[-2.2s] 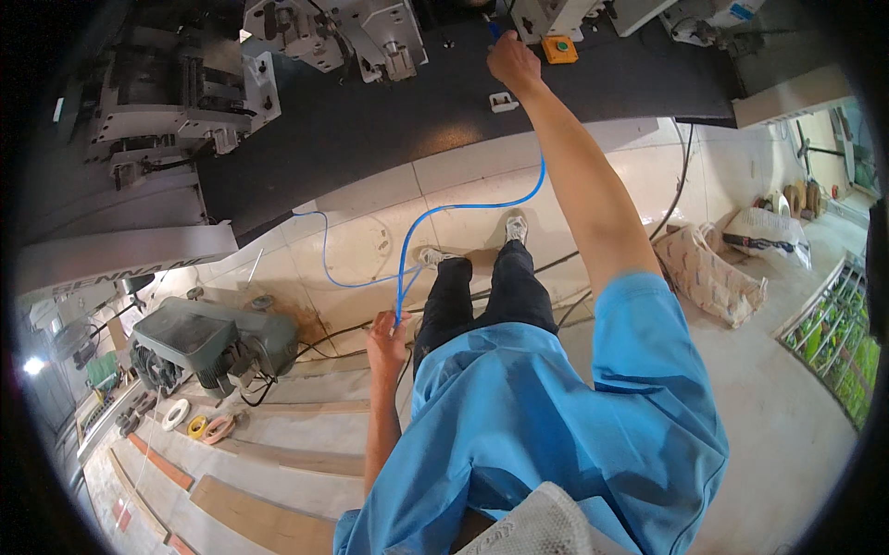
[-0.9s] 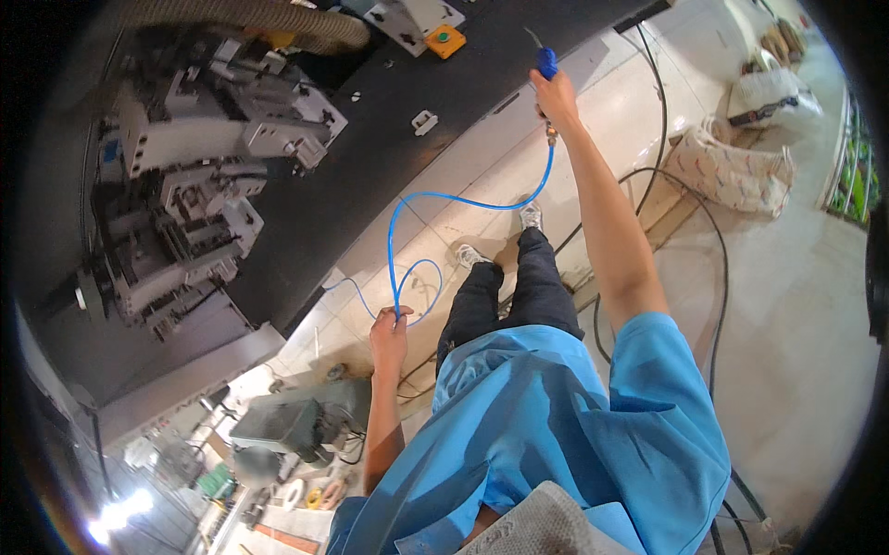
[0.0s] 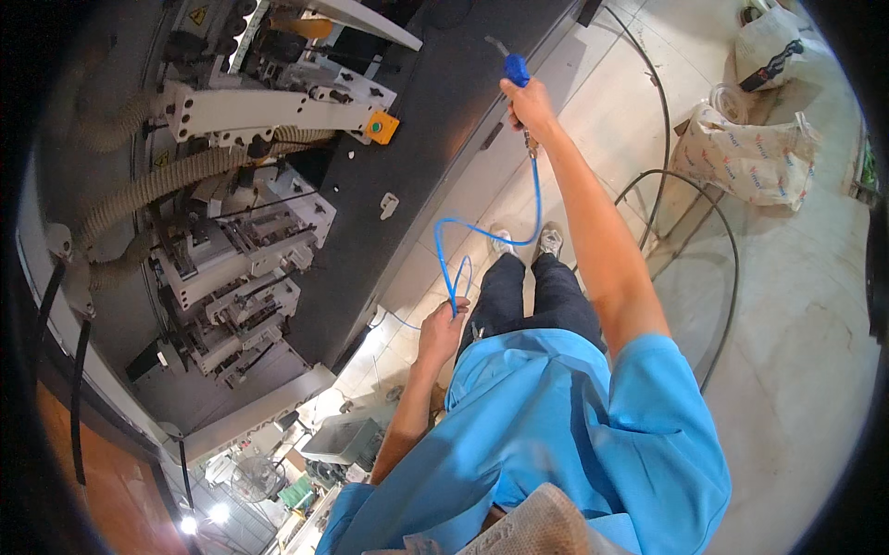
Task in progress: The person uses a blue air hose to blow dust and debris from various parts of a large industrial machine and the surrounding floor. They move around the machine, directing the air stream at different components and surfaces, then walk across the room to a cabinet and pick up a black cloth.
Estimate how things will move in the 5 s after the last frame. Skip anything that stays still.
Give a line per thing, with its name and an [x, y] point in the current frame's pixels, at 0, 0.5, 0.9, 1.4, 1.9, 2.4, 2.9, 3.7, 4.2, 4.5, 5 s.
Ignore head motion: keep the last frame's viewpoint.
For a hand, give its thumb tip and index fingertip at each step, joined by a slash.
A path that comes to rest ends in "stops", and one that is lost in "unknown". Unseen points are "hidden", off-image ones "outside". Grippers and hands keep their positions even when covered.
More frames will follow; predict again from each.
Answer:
blue air blow gun with hose: [517, 72] [521, 35] outside outside outside outside outside outside outside outside outside
left hand: [462, 312]/[466, 305] [476, 253]/[476, 242] [481, 180]/[482, 168] [540, 168]/[537, 160] [593, 156]/[589, 148] [586, 154]/[582, 148] [596, 172]/[594, 163] [600, 222]/[595, 211] [581, 230]/[577, 219] [578, 217]/[573, 208] [582, 225]/[576, 213]
right hand: [501, 83]/[509, 94] [514, 40]/[528, 54] outside outside outside outside outside outside outside outside outside

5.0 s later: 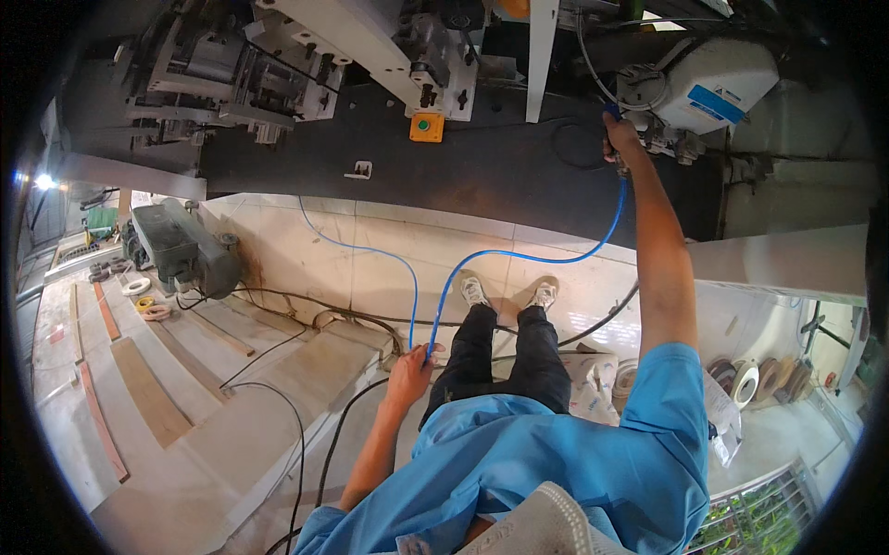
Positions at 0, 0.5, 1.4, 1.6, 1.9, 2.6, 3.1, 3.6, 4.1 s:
blue air blow gun with hose: [613, 114] [580, 156] [329, 127] [313, 185] [238, 201] [207, 147] [231, 136] [305, 183] [339, 109]
left hand: [432, 360]/[439, 349] [413, 374]/[415, 363] [352, 368]/[354, 360] [344, 365]/[345, 356] [320, 352]/[318, 343] [262, 318]/[262, 313] [259, 316]/[260, 311] [270, 316]/[271, 311] [302, 318]/[302, 312]
right hand: [603, 111]/[606, 135] [573, 162]/[589, 169] [337, 134]/[362, 129] [314, 189]/[336, 179] [243, 207]/[256, 193] [225, 138]/[243, 128] [251, 126]/[270, 125] [311, 183]/[334, 187] [362, 105]/[388, 104]

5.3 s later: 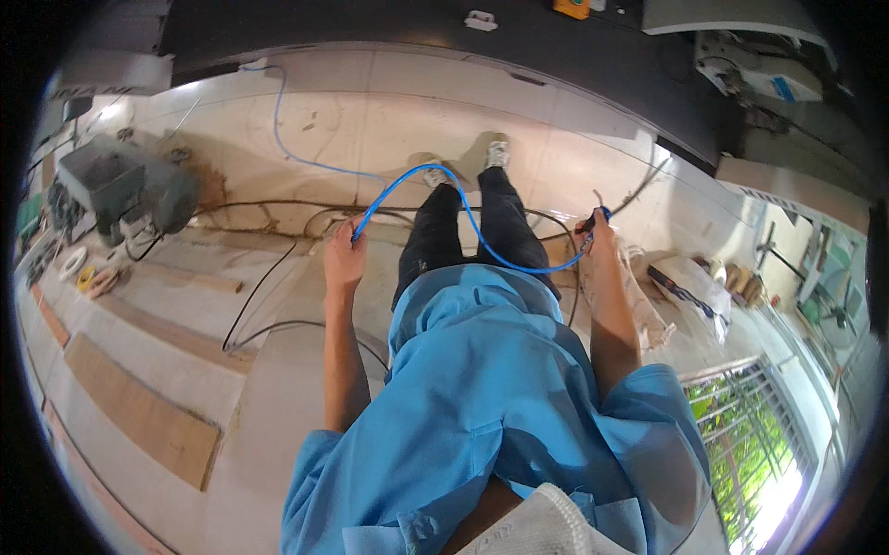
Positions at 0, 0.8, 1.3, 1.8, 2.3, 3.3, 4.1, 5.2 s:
blue air blow gun with hose: [599, 218] [431, 163] [571, 249] [620, 270] [652, 266] [703, 218] [739, 264] [781, 257]
left hand: [359, 234]/[360, 220] [300, 285]/[302, 285] [351, 236]/[348, 234] [469, 200]/[464, 196] [605, 184]/[597, 176] [692, 191]/[683, 183] [753, 239]/[747, 238] [767, 272]/[760, 276]
right hand: [598, 205]/[587, 217] [435, 150]/[425, 173] [565, 238]/[553, 236] [604, 265]/[594, 262] [641, 256]/[631, 251] [697, 208]/[689, 207] [731, 255]/[726, 254] [775, 246]/[770, 248]

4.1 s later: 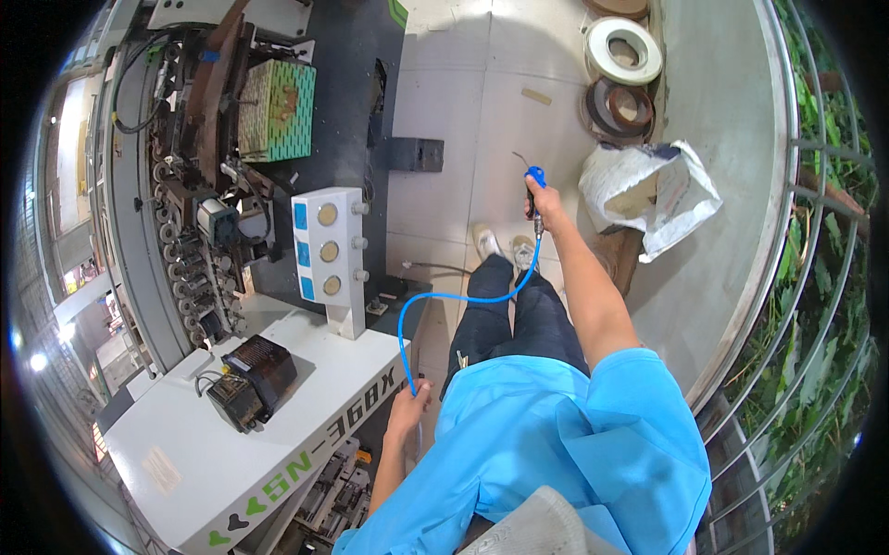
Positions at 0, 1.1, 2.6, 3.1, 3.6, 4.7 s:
blue air blow gun with hose: [535, 179] [464, 9] [301, 257] [296, 227] [295, 259] [246, 304]
left hand: [428, 385]/[432, 389] [473, 292]/[488, 316] [523, 394]/[527, 387] [477, 400]/[481, 394] [464, 396]/[473, 389] [452, 392]/[467, 384]
right hand: [530, 175]/[530, 193] [461, 22]/[470, 37] [311, 263]/[326, 237] [304, 225]/[324, 205] [296, 264]/[326, 248] [243, 318]/[258, 295]

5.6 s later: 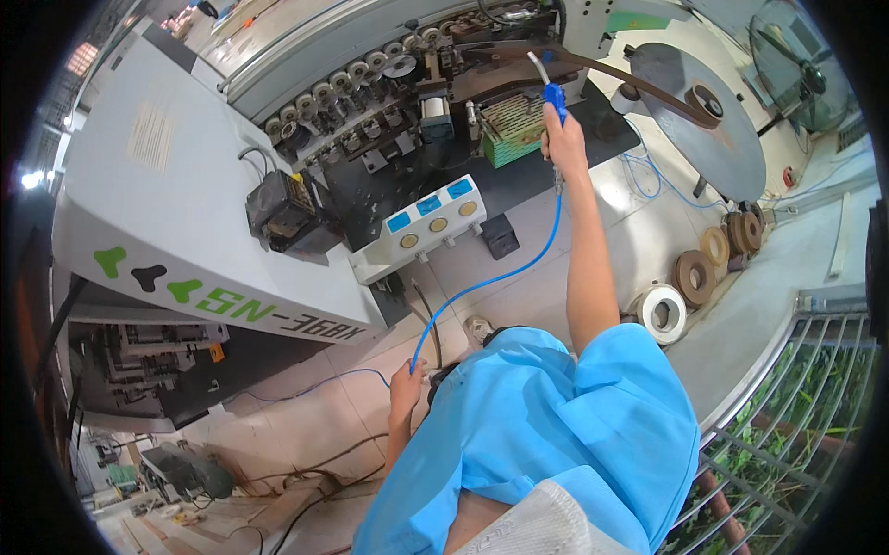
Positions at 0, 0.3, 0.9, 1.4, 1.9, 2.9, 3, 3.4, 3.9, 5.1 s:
blue air blow gun with hose: [554, 100] [637, 124] [619, 203] [384, 348] [309, 337] [161, 361] [153, 369] [202, 406] [223, 437] [144, 428]
left hand: [419, 361]/[423, 364] [422, 347]/[425, 350] [425, 353]/[424, 353] [403, 430]/[401, 427] [360, 466]/[364, 460] [232, 537]/[237, 534] [222, 533]/[225, 530] [202, 518]/[203, 515] [191, 507]/[193, 505] [196, 513]/[199, 511]
right hand: [555, 106]/[553, 127] [630, 120]/[617, 138] [625, 191]/[612, 208] [383, 363]/[391, 346] [305, 339]/[317, 345] [188, 310]/[199, 318] [184, 308]/[194, 316] [238, 366]/[242, 379] [284, 396]/[280, 405] [149, 424]/[155, 423]

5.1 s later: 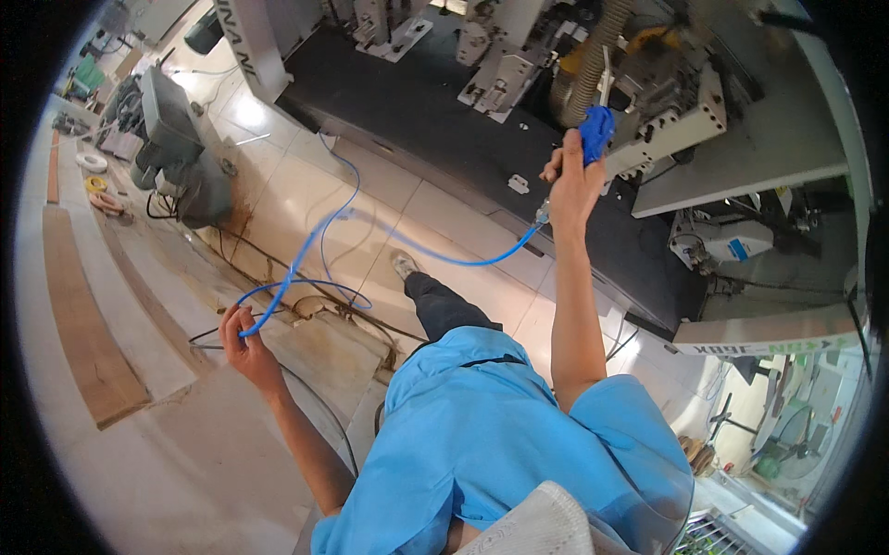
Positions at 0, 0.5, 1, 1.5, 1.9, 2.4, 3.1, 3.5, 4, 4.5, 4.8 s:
blue air blow gun with hose: [594, 135] [374, 162] [339, 104] [311, 70] [291, 71] [240, 135] [214, 95] [178, 76] [195, 48] [172, 28] [177, 12]
left hand: [244, 313]/[249, 310] [181, 272]/[184, 271] [189, 269]/[188, 270] [227, 257]/[227, 256] [210, 236]/[212, 238] [221, 248]/[228, 259] [218, 210]/[227, 219] [185, 170]/[193, 174] [146, 112]/[150, 110] [120, 78]/[124, 79] [122, 58]/[124, 61]
right hand: [570, 133]/[565, 146] [382, 176]/[383, 193] [344, 122]/[356, 130] [317, 80]/[325, 86] [310, 77]/[307, 88] [233, 139]/[246, 137] [209, 99]/[223, 97] [186, 82]/[195, 78] [224, 57]/[226, 56] [196, 39]/[204, 37] [199, 24]/[204, 22]

